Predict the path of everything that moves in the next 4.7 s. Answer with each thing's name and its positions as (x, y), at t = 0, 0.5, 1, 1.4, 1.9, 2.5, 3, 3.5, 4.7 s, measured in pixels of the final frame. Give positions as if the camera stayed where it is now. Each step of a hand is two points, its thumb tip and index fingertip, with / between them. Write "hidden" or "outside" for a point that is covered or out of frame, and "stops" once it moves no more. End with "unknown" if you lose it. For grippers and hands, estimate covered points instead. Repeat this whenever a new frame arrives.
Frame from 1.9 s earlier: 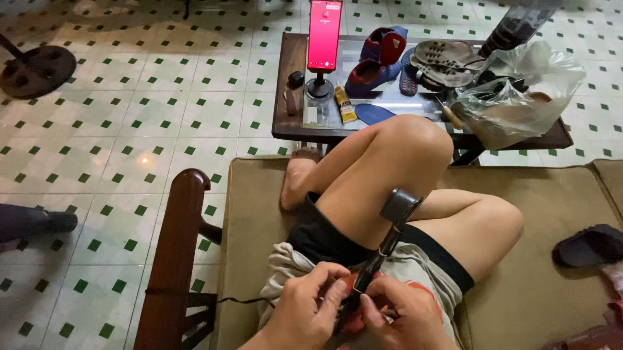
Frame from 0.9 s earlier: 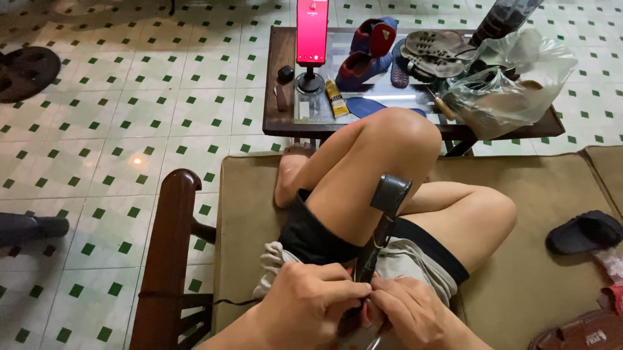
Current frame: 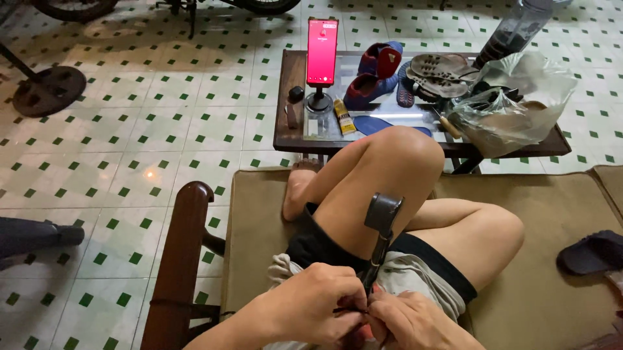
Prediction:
black heeled sandal: (376, 261) (373, 263) (371, 261) (371, 258) (372, 258) (373, 250) (379, 246) (385, 241) (398, 249)
thin black lace strap: (224, 313) (255, 314) (284, 315) (285, 316) (288, 313) (264, 310) (242, 307) stops
small metal tweezers: outside outside (380, 347) (378, 343) (377, 338) (384, 329) (383, 318) hidden (363, 278)
left hand: (357, 313)/(360, 310) (354, 312)/(355, 310) (349, 305)/(355, 308) (354, 309)/(355, 308) (350, 305)/(353, 305) (353, 301)/(350, 293) (354, 293)/(352, 285) (343, 286)/(346, 274) (347, 296)/(352, 281)
right hand: (367, 326)/(378, 327) (367, 325)/(382, 330) (375, 317)/(374, 319) (375, 318)/(370, 314) (369, 322)/(371, 313) (385, 306)/(376, 304) (373, 303)/(365, 290) (389, 272)/(388, 263) (397, 288)/(389, 290)

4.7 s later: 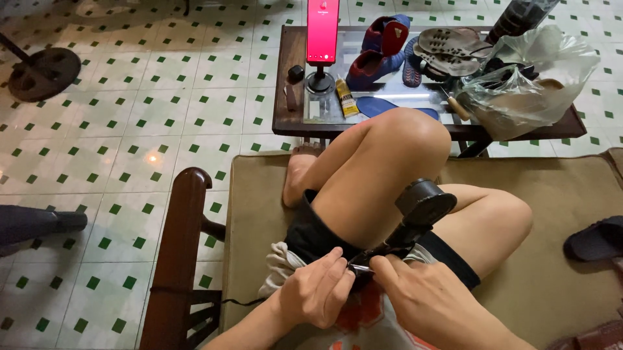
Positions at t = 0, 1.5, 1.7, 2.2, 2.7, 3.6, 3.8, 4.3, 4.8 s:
black heeled sandal: (399, 240) (400, 239) (397, 233) (397, 231) (382, 251) (374, 198) (366, 199) (369, 204) (369, 207)
thin black lace strap: (231, 301) (238, 298) (237, 298) (235, 303) (246, 290) (329, 248) (322, 261) (410, 233) (270, 285)
small metal tweezers: (362, 268) (364, 268) (356, 261) (359, 250) (366, 225) hidden hidden (397, 251) hidden
left hand: (344, 290)/(350, 274) (346, 287)/(352, 273) (348, 277)/(351, 265) (364, 272)/(366, 253) (364, 276)/(365, 251) (360, 230)/(344, 205) (356, 230)/(338, 205) (358, 236)/(341, 209) (357, 242)/(339, 209)
right hand: (397, 279)/(389, 281) (391, 282)/(390, 281) (381, 283)/(375, 270) (379, 266)/(370, 255) (400, 227)/(387, 226) (307, 300)/(308, 288) (314, 309)/(312, 288) (406, 264)/(402, 239) (407, 237)/(402, 222)

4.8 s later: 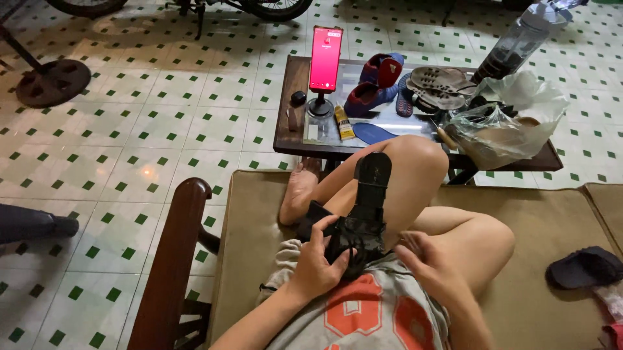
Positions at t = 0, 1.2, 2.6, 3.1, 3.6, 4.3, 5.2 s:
black heeled sandal: (364, 218) (370, 231) (373, 231) (373, 229) (370, 229) (362, 231) (378, 224)
thin black lace strap: (268, 288) (303, 251) (213, 241) (285, 259) (270, 264) (265, 266) (261, 266)
small metal tweezers: hidden (400, 239) (399, 240) (399, 239) (397, 240) (411, 245) (412, 245)
left hand: (352, 251)/(336, 219) (306, 220)/(310, 228) (148, 197)/(134, 209) (233, 271)/(233, 241) (348, 245)/(341, 248) (335, 256)/(331, 258) (343, 253)/(342, 249)
right hand: (399, 250)/(394, 236) (386, 243)/(384, 249) (388, 247)/(379, 245) (389, 245)/(386, 249) (387, 246)/(385, 255) (397, 245)/(393, 247) (396, 252)/(395, 234)

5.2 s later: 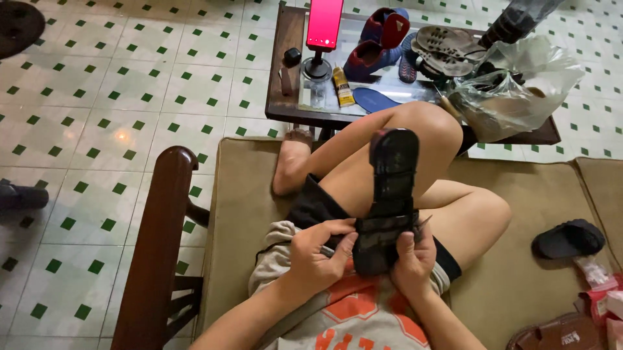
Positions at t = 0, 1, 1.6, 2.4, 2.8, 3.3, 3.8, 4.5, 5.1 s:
black heeled sandal: (389, 204) (393, 219) (390, 220) (389, 221) (385, 223) (382, 224) (378, 228) (382, 224) (383, 224)
thin black lace strap: (263, 251) (274, 248) (274, 246) (265, 248) (268, 248) (362, 255) (263, 248) (264, 252) (264, 254)
small metal tweezers: (422, 226) (420, 254) (380, 282) (384, 284) (384, 282) (380, 284) (374, 281) hidden hidden
left hand: (353, 236)/(352, 232) (357, 255)/(358, 249) (350, 244)/(348, 247) (357, 243)/(353, 263) (356, 234)/(360, 266) (363, 263)/(362, 271) (332, 277)/(331, 273) (345, 249)/(339, 257) (344, 245)/(337, 254)
right hand: (406, 233)/(403, 213) (404, 250)/(400, 243) (371, 247)/(373, 242) (368, 252)/(373, 248) (366, 251)/(371, 247) (366, 253)/(371, 247) (364, 252)/(367, 246) (363, 251)/(361, 251) (365, 251)/(364, 252)

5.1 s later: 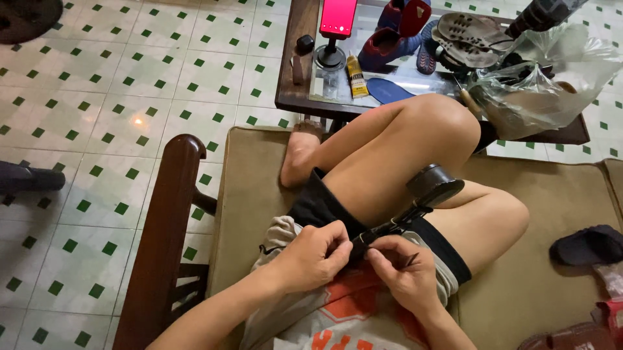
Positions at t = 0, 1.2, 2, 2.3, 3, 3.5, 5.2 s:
black heeled sandal: (391, 226) (390, 219) (390, 220) (387, 220) (378, 221) (375, 221) (383, 228)
thin black lace strap: (266, 250) (267, 254) (270, 255) (270, 256) (269, 256) (269, 256) (190, 284)
left hand: (349, 246)/(341, 254) (362, 251)/(364, 245) (358, 247)/(359, 249) (355, 253)/(360, 254) (351, 259)/(355, 256) (353, 262)/(351, 263) outside
right hand: (371, 252)/(370, 253) (371, 263)/(367, 261) (368, 263)/(366, 262) (366, 266)/(365, 264) (367, 268)/(364, 267) (361, 269)/(361, 270) (377, 269)/(375, 271)

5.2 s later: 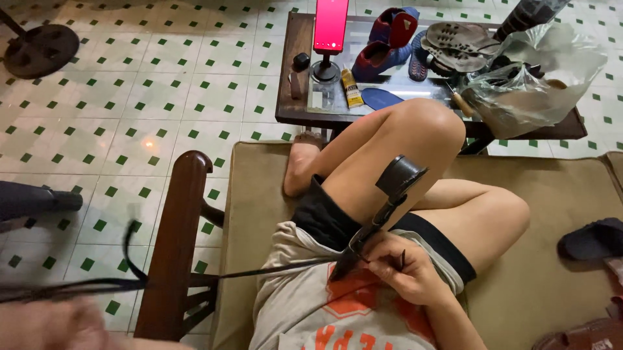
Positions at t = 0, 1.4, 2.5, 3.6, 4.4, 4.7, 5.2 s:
black heeled sandal: (374, 224) (372, 220) (370, 217) (370, 219) (379, 210) (379, 206) (374, 203)
thin black lace strap: (195, 279) (231, 268) (222, 271) (230, 290) (233, 287) (233, 280) (222, 281)
left hand: (5, 320)/outside (339, 257)/(335, 262) (318, 249)/(320, 250) (335, 261)/(330, 265) (340, 250)/(336, 249) (332, 248)/(329, 251) (330, 221)/(334, 249)
right hand: (370, 262)/(368, 265) (366, 258)/(367, 261) (382, 234)/(385, 236) (376, 232)/(385, 240) (392, 233)/(397, 225) (359, 234)/(359, 225) (363, 233)/(362, 227)

